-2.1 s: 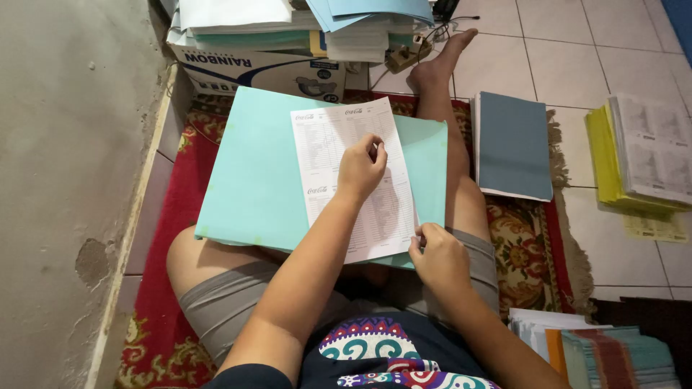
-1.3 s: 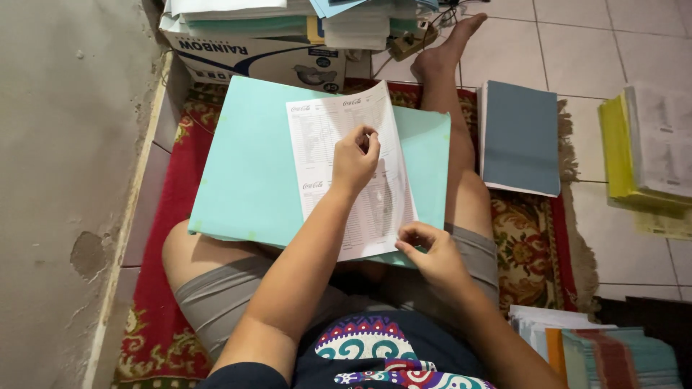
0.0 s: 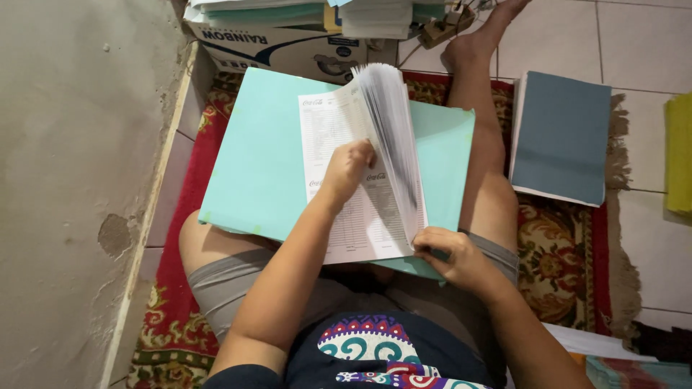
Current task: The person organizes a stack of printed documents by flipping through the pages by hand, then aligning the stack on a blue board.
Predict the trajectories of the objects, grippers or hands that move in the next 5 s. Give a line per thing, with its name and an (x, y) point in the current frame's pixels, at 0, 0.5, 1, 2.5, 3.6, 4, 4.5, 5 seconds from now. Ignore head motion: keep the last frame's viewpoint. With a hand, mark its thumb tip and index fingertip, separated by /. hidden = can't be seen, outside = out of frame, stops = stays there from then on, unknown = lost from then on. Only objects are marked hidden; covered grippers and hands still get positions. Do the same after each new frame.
first batch of white printed forms: (368, 168) (363, 169) (356, 174) stops
left hand: (370, 143)/(372, 166) (383, 157)/(361, 173) (375, 157)/(345, 176) (379, 162)/(362, 173) (369, 161)/(351, 139) (388, 164)/(368, 167) stops

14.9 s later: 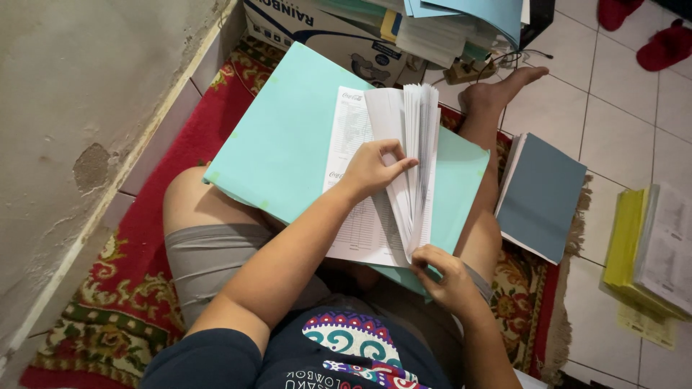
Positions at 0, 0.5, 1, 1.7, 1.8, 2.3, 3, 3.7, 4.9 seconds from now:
left hand: (415, 161)/(404, 163) (415, 162)/(405, 163) (413, 162)/(402, 160) (420, 161)/(408, 161) (418, 161)/(407, 163) (415, 162)/(406, 162) (409, 164)/(405, 137) (419, 161)/(410, 160) (422, 162)/(408, 159)

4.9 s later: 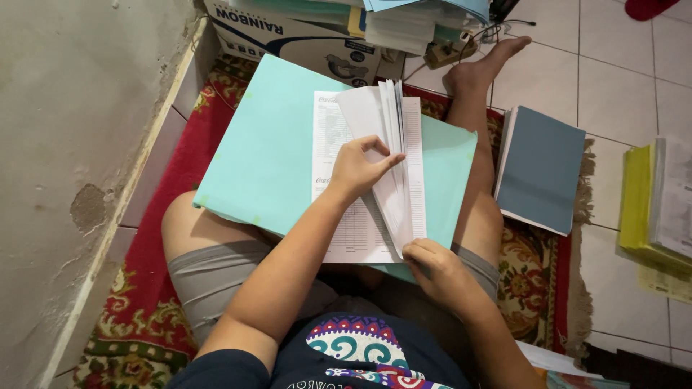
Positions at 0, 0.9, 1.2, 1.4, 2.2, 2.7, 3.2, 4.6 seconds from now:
first batch of white printed forms: (367, 175) (367, 175) (367, 175) (365, 176) (374, 174) (423, 160) (574, 154) (538, 171)
second batch of white printed forms: hidden hidden hidden hidden hidden (347, 184) (347, 184) (367, 178)
left hand: (403, 157)/(390, 155) (401, 158)/(390, 156) (401, 160)/(381, 132) (396, 162)/(396, 143) (328, 132)/(335, 119) (320, 125)/(322, 133) (336, 132)/(332, 137) (348, 144)/(352, 138)
right hand: (406, 266)/(401, 259) (407, 265)/(401, 258) (408, 264)/(400, 258) (406, 266)/(399, 258) (415, 239)/(417, 209) (472, 237)/(474, 221) (584, 215)/(592, 200) (467, 241)/(467, 241)

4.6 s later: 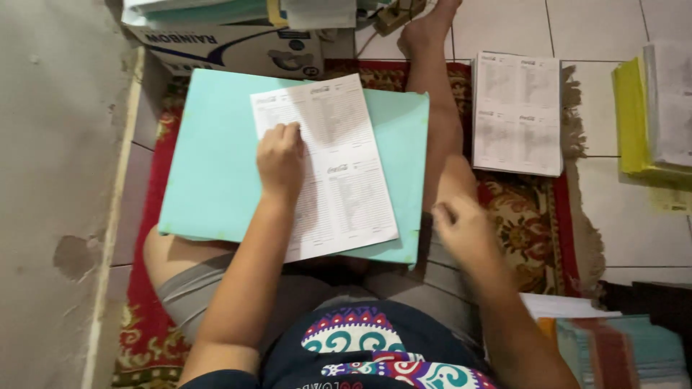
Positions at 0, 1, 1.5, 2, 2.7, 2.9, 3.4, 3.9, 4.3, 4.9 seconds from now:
left hand: (295, 137)/(296, 130) (338, 138)/(337, 137) (324, 128)/(325, 123) (320, 126)/(323, 124) (322, 128)/(324, 125) (321, 128)/(324, 124) (319, 123)/(322, 122) (344, 145)/(324, 163) (340, 141)/(318, 164) (333, 141)/(297, 160)
right hand: (437, 207)/(439, 207) (393, 230)/(405, 228) (353, 242)/(354, 240) (388, 232)/(397, 220) (376, 235)/(383, 226) (361, 235)/(366, 226) (371, 244)/(368, 237) (377, 245)/(369, 239) (379, 247)/(372, 240) (377, 243)/(375, 244)

